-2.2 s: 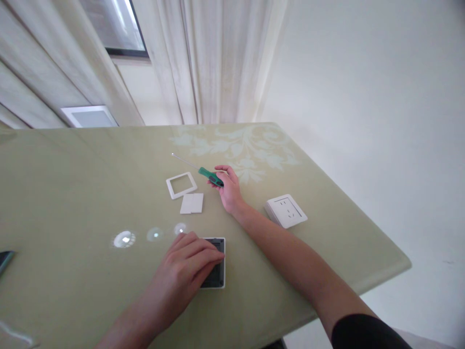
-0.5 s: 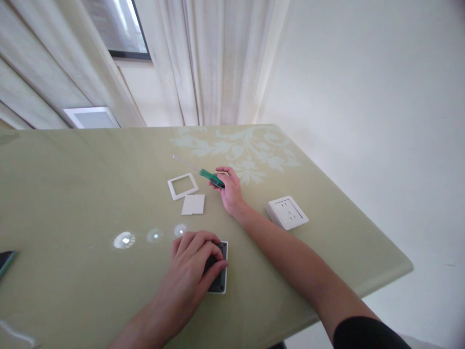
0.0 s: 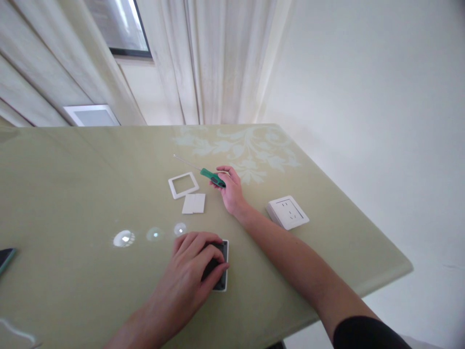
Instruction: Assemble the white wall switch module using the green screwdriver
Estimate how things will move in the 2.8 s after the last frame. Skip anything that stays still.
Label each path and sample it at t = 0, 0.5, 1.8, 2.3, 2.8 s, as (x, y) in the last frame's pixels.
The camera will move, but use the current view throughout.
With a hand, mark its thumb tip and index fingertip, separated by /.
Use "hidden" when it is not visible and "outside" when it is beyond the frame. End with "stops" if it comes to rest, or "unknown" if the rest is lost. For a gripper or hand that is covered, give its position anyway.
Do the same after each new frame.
green screwdriver: (211, 176) (211, 177) (250, 173) (210, 177) (227, 170)
white switch module with dark face: (211, 265) (210, 264) (175, 233) (178, 238) (181, 238)
left hand: (219, 258)/(220, 262) (215, 285)/(225, 243) (160, 215)/(187, 204) (164, 215)/(193, 208) (166, 216)/(191, 207)
right hand: (218, 174)/(219, 170) (218, 173)/(218, 170) (265, 119)/(244, 126) (211, 147)/(218, 157) (228, 130)/(228, 144)

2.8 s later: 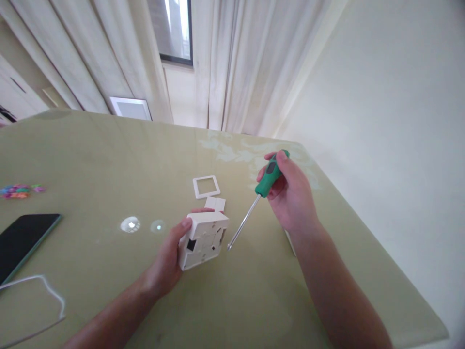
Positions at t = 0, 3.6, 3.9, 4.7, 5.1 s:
green screwdriver: (265, 184) (242, 189) (244, 189) (256, 186) (260, 185)
white switch module with dark face: (203, 239) (205, 241) (206, 241) (210, 240) (218, 253)
right hand: (278, 150)/(267, 160) (250, 165)/(253, 171) (251, 164)/(255, 171) (269, 156)/(269, 165) (271, 155)/(269, 164)

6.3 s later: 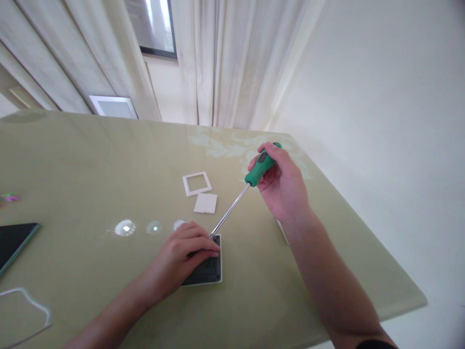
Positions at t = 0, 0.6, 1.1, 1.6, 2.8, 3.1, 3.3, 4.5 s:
green screwdriver: (254, 175) (253, 178) (251, 180) (248, 207) (223, 212) (216, 234) (217, 237) (221, 239)
left hand: (216, 247)/(223, 254) (217, 256)/(219, 262) (219, 258)/(217, 262) (221, 264)/(217, 260) (218, 266)/(218, 243) (218, 259)/(217, 245) (219, 256)/(219, 242) (220, 256)/(220, 241)
right hand: (264, 138)/(263, 153) (261, 139)/(261, 154) (261, 142)/(261, 154) (244, 183)/(253, 174) (207, 219)/(211, 210) (205, 245)/(195, 228) (205, 249)/(194, 230) (207, 253)/(201, 220)

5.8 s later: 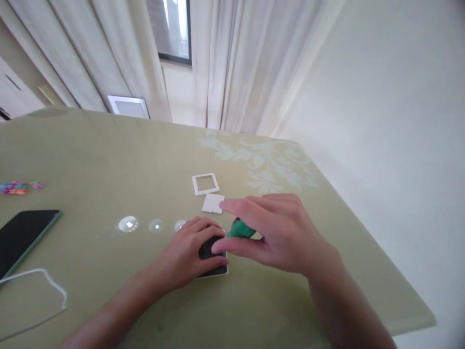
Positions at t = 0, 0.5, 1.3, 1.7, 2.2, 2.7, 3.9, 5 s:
green screwdriver: (238, 231) (233, 230) (230, 231) (225, 234) (230, 231) (226, 223) (237, 229) (227, 242)
left hand: (225, 256)/(226, 238) (225, 255)/(225, 238) (224, 252)/(226, 238) (224, 253)/(225, 241) (225, 252)/(225, 238) (225, 248)/(223, 238) (224, 271)/(225, 237) (228, 266)/(226, 239)
right hand: (223, 236)/(219, 207) (231, 235)/(209, 205) (220, 242)/(204, 217) (220, 244)/(194, 218) (236, 243)/(198, 205) (220, 234)/(205, 206) (230, 207)/(242, 217) (223, 251)/(200, 214)

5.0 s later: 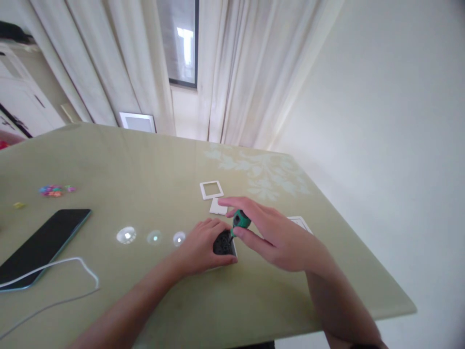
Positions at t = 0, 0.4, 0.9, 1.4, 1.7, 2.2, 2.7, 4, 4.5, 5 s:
green screwdriver: (238, 223) (241, 216) (264, 201) (261, 205) (264, 202) (264, 202) (261, 203) (266, 201) (269, 200) (264, 201)
white rocker plate: (214, 206) (214, 206) (214, 206) (205, 217) (221, 249) (221, 245) (220, 245) (224, 252) stops
white rocker plate: (222, 208) (222, 208) (222, 208) (222, 208) (222, 208) (222, 208) (222, 208) (235, 226) (229, 245) (232, 245)
left hand: (233, 259)/(231, 236) (237, 256)/(233, 235) (211, 214)/(218, 206) (210, 219)/(203, 211) (223, 259)/(220, 244) (219, 255)/(221, 244) (216, 248)/(216, 251) (234, 232)/(237, 218) (224, 257)/(227, 242) (229, 250)/(228, 251)
right hand: (235, 229)/(219, 203) (230, 208)/(232, 200) (259, 201)/(271, 206) (259, 203)/(266, 208) (265, 200)/(267, 205) (265, 200)/(268, 205) (262, 200)/(265, 205) (269, 198)/(270, 204) (272, 198)/(272, 205) (267, 198)/(268, 205)

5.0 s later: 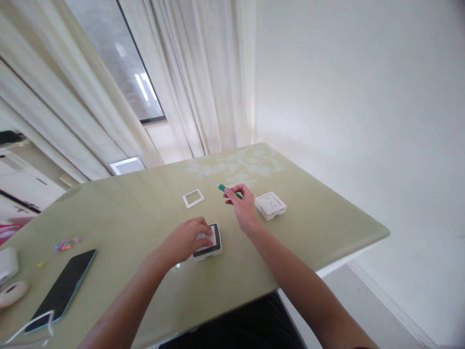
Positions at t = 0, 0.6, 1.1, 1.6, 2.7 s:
left hand: (212, 241)/(212, 242) (208, 242)/(212, 236) (212, 244)/(217, 225) unknown

